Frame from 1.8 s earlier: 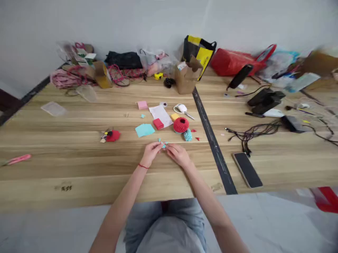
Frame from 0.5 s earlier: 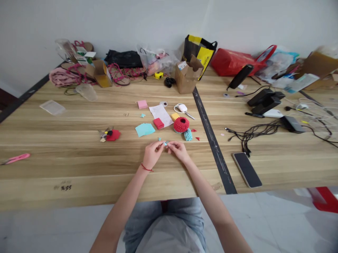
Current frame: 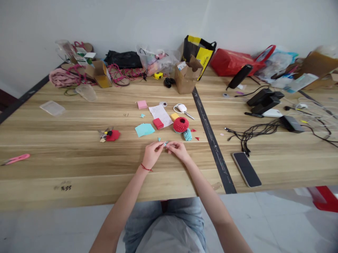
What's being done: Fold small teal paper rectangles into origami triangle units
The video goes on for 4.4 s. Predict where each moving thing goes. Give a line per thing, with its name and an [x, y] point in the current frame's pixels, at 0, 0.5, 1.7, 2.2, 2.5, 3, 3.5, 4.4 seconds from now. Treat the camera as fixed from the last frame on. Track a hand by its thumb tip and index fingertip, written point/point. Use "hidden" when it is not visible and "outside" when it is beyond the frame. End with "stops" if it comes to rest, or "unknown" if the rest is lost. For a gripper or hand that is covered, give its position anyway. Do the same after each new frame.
small teal folded paper unit: [165, 145] [166, 144] [166, 146] [166, 145] [167, 145] [168, 143] [170, 143] [170, 141]
left hand: [164, 145]/[166, 144] [164, 148]/[167, 144] [163, 146]/[165, 146] [164, 146]/[165, 146] [166, 147]/[167, 148] [167, 148]/[168, 149] [148, 140]/[147, 137] [162, 146]/[165, 143]
right hand: [167, 147]/[166, 147] [166, 146]/[166, 146] [168, 146]/[167, 147] [167, 148]/[168, 145] [168, 148]/[171, 147] [168, 147]/[170, 147] [170, 143]/[173, 144] [170, 143]/[170, 138]

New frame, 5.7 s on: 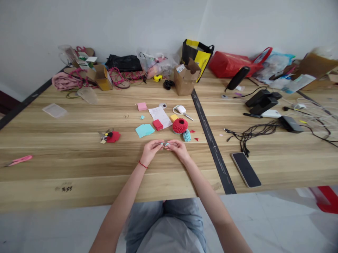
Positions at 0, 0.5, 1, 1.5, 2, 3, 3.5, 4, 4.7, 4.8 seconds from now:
left hand: [163, 145]/[163, 142] [164, 147]/[163, 145] [163, 146]/[162, 144] [164, 146]/[164, 146] [164, 147]/[165, 147] [165, 149]/[168, 149] [165, 150]/[168, 149] [164, 149]/[168, 149] stops

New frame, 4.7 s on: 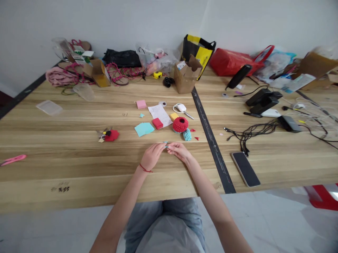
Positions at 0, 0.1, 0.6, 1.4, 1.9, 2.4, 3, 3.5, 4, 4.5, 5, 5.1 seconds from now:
small teal folded paper unit: [167, 148] [168, 147] [167, 145] [167, 142] [167, 142] [167, 142] [169, 141] [169, 139] [169, 140] [168, 142] stops
left hand: [163, 149]/[166, 145] [163, 149]/[167, 146] [166, 147]/[165, 141] [164, 146]/[166, 142] [164, 146]/[167, 141] [165, 146]/[167, 141] [164, 149]/[170, 142] [167, 150]/[167, 147] [163, 146]/[165, 147] [162, 144]/[162, 139] [164, 146]/[159, 145] [164, 145]/[159, 144]
right hand: [169, 148]/[167, 147] [168, 148]/[167, 147] [169, 147]/[169, 145] [169, 144]/[170, 142] [169, 145]/[170, 144] [169, 144]/[170, 142] [171, 142]/[171, 139] [172, 141]/[171, 138] [171, 142]/[171, 139] [169, 144]/[169, 140] stops

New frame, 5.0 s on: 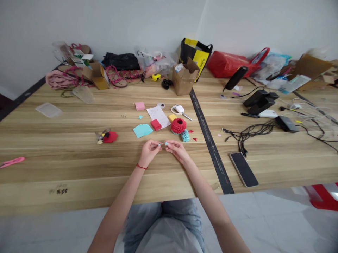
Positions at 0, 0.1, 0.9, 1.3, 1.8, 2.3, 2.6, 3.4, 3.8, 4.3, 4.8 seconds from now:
left hand: [162, 147]/[158, 146] [162, 146]/[158, 146] [163, 147]/[162, 145] [163, 146]/[163, 145] [160, 143]/[158, 145] [161, 144]/[158, 143] [163, 146]/[161, 144] [162, 147]/[162, 147] [162, 147]/[162, 147] [162, 148]/[163, 149] [162, 149]/[165, 150]

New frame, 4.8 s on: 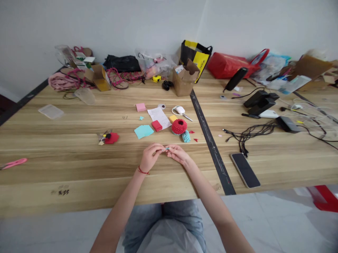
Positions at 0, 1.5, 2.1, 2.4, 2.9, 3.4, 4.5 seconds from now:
left hand: [163, 150]/[166, 151] [163, 150]/[165, 152] [162, 147]/[163, 144] [161, 147]/[163, 146] [164, 149]/[165, 146] [163, 146]/[163, 146] [162, 149]/[165, 149]

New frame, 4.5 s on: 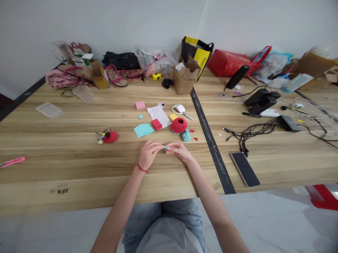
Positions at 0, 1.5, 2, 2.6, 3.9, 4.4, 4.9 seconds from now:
small teal folded paper unit: [165, 148] [165, 153] [168, 145] [196, 134] [190, 135] stops
left hand: [161, 148]/[165, 148] [166, 155]/[163, 154] [165, 149]/[163, 145] [161, 145]/[162, 146] [163, 147]/[164, 149] stops
right hand: [168, 149]/[166, 147] [168, 155]/[166, 153] [171, 146]/[170, 144] [200, 134]/[199, 136] [193, 134]/[192, 137] stops

